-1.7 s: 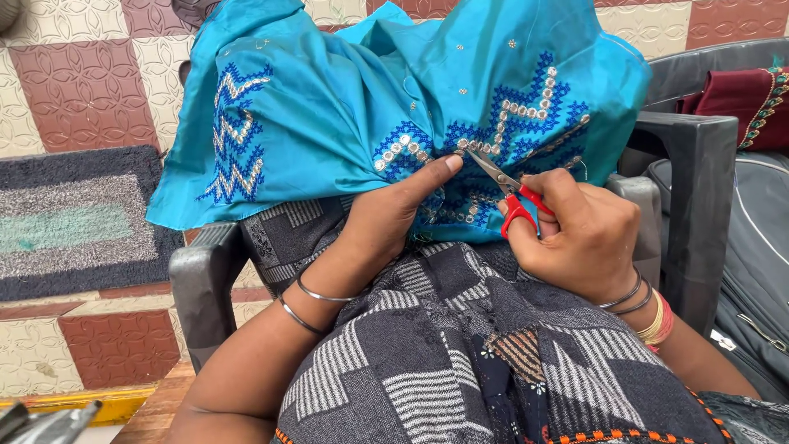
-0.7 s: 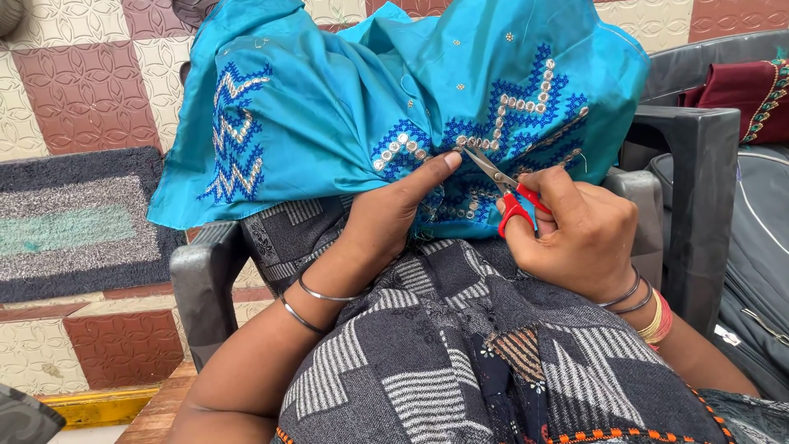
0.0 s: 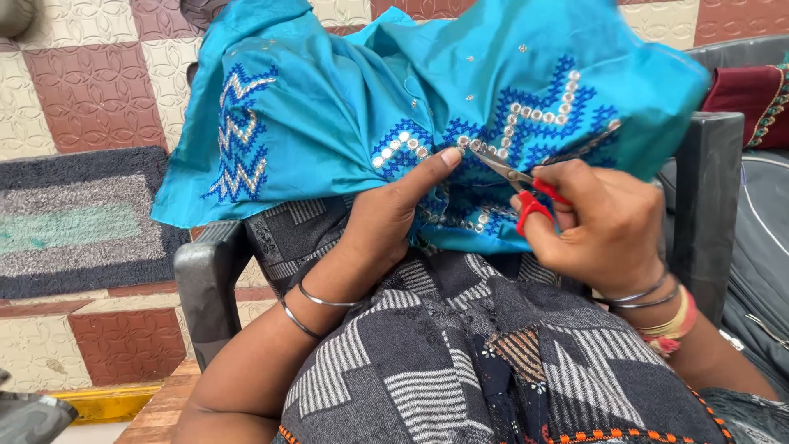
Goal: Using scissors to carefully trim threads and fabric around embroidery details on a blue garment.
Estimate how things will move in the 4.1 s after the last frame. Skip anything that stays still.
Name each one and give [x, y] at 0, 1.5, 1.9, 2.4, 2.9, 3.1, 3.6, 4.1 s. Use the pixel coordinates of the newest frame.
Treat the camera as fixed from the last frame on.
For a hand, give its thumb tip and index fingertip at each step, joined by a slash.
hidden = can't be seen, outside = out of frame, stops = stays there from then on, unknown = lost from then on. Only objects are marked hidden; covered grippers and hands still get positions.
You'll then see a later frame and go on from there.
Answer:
blue embroidered garment: [413, 117] [414, 130] [404, 118] [412, 126] [411, 136] [408, 131] [410, 127] [412, 120]
red-handled scissors: [520, 181] [610, 162] [528, 114] [568, 89] [554, 59] [465, 129] [525, 193] [519, 151]
left hand: [450, 160]/[453, 144] [449, 175]/[451, 156] [429, 153]/[444, 149] [268, 122]/[283, 107] [265, 202]/[264, 176] [263, 198]/[267, 176] [258, 197]/[261, 175] [289, 210]/[306, 205]
right hand: [525, 196]/[543, 177] [589, 178]/[619, 154] [540, 104]/[514, 90] [556, 105]/[572, 78] [544, 85]/[556, 48] [451, 153]/[442, 109] [517, 209]/[501, 173] [513, 158]/[525, 127]

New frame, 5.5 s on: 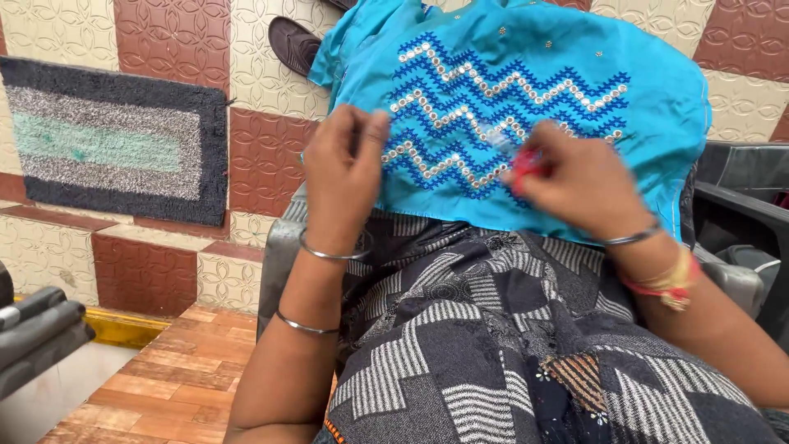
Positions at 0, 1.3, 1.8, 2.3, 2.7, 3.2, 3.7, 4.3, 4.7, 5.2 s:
blue embroidered garment: [505, 117] [476, 98] [506, 99] [503, 99] [496, 95] [493, 99] [494, 102] [491, 101] [497, 96] [497, 96]
red-handled scissors: [520, 160] [639, 124] [714, 114] [643, 202] [612, 192] [608, 190] [614, 189] [613, 184] [670, 181] [581, 228]
left hand: [383, 121]/[372, 135] [577, 163]/[581, 131] [578, 167]/[590, 143] [582, 152]/[589, 123] [590, 144]/[591, 135] [585, 148]/[585, 141] [579, 156]/[579, 135] [582, 167]/[584, 122] [516, 235]/[494, 240] [575, 216]/[564, 214]
right hand: [508, 177]/[535, 153] [638, 122]/[671, 92] [705, 115]/[729, 93] [620, 201]/[651, 205] [595, 209]/[622, 200] [608, 204]/[621, 195] [612, 206]/[638, 200] [616, 201]/[642, 203] [626, 186]/[681, 179] [592, 242]/[598, 212]

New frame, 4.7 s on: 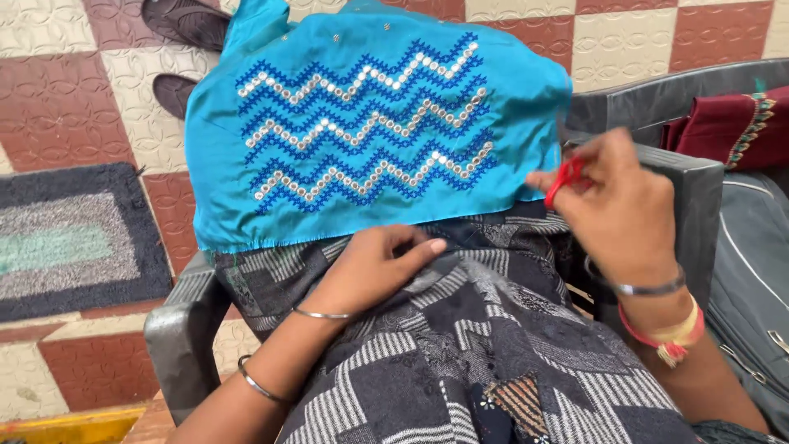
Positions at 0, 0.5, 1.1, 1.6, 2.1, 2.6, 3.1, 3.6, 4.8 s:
blue embroidered garment: [372, 126] [372, 126] [372, 126] [367, 115] stops
red-handled scissors: [565, 166] [494, 233] [557, 170] [510, 174] [506, 162] [511, 163] [523, 162] [503, 163] [504, 162]
left hand: [439, 251]/[424, 257] [480, 225]/[477, 221] [416, 226]/[415, 248] [438, 140]/[447, 129] [468, 145]/[473, 139] stops
right hand: [525, 181]/[576, 162] [507, 245]/[507, 212] [559, 182]/[569, 155] [512, 190]/[526, 184] [510, 179]/[526, 170] [514, 180]/[529, 169] [518, 175]/[537, 165] [507, 176]/[521, 168] [510, 180]/[530, 174]

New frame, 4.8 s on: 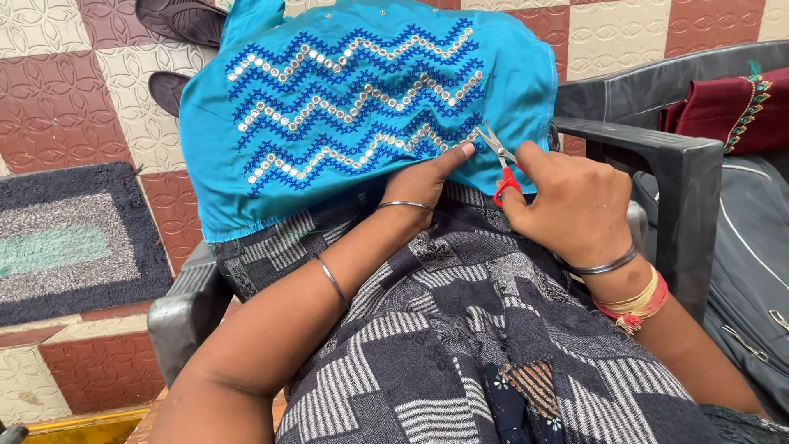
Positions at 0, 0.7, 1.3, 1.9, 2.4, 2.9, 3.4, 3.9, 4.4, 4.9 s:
red-handled scissors: [504, 162] [502, 163] [501, 160] [531, 146] [510, 161] [504, 164] [514, 168] [503, 165] [510, 168] [590, 116]
left hand: [470, 147]/[469, 139] [469, 146]/[469, 137] [468, 146]/[465, 136] [470, 148]/[470, 135] [473, 153]/[475, 141] [474, 157]/[475, 143] [470, 157]/[470, 141] [469, 158]/[471, 144] [470, 157]/[470, 146] [470, 169]/[471, 154]
right hand: [510, 179]/[531, 173] [510, 181]/[526, 171] [508, 179]/[525, 167] [519, 166]/[548, 149] [519, 180]/[530, 165] [510, 188]/[526, 167] [512, 192]/[533, 170] [508, 187]/[523, 168] [515, 190]/[533, 178] [561, 139]/[593, 134]

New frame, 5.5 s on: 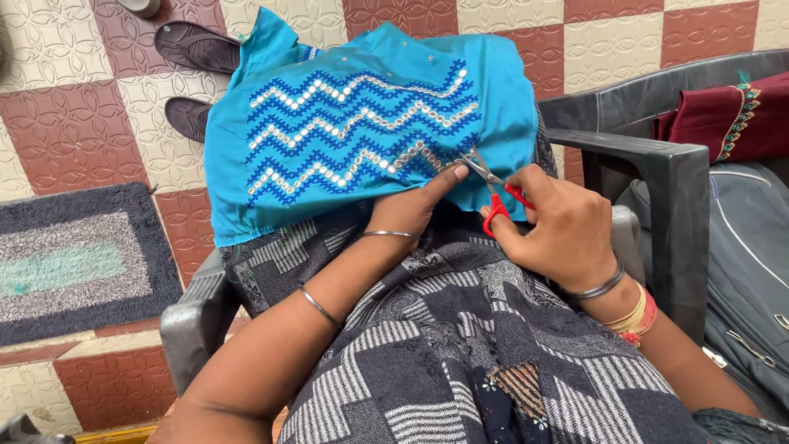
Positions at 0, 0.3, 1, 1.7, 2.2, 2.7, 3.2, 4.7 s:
red-handled scissors: [494, 184] [490, 178] [499, 176] [496, 176] [508, 179] [496, 187] [498, 187] [481, 175]
left hand: [462, 171]/[463, 156] [463, 173]/[465, 162] [460, 172]/[460, 158] [440, 186]/[449, 183] [433, 191]/[437, 177] [441, 197]/[438, 173] [438, 198]/[439, 176] [433, 217]/[441, 203]
right hand: [494, 208]/[515, 191] [492, 205]/[511, 187] [496, 200]/[520, 184] [515, 195]/[516, 168] [512, 204]/[517, 177] [501, 201]/[509, 183] [511, 206]/[513, 190] [547, 142]/[542, 117]

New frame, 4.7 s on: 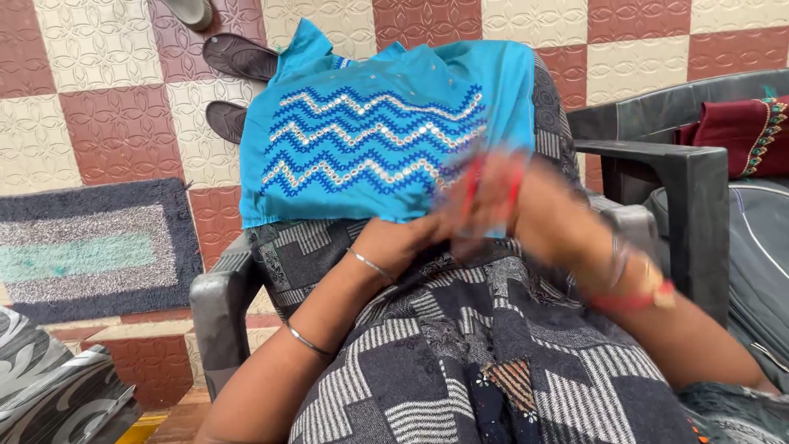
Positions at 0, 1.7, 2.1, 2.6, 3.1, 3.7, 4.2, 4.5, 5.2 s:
blue embroidered garment: [387, 136] [450, 148] [443, 154] [453, 157] [449, 154] [449, 154] [402, 158] [323, 173] [292, 225]
red-handled scissors: [491, 179] [738, 137] [478, 190] [503, 189] [474, 149] [533, 224] [520, 233] [488, 241] [487, 52]
left hand: [442, 216]/[451, 204] [478, 284]/[491, 262] [453, 278]/[458, 266] [407, 145]/[412, 138] [382, 107]/[379, 103] [381, 221]/[396, 249] [228, 165]/[250, 161] [130, 196]/[158, 179] [193, 312]/[186, 286]
right hand: [557, 148]/[552, 124] [733, 141]/[748, 125] [495, 200]/[477, 168] [514, 201]/[522, 181] [483, 160]/[497, 139] [531, 227]/[517, 174] [510, 252]/[504, 205] [495, 254]/[476, 216] [486, 58]/[491, 14]

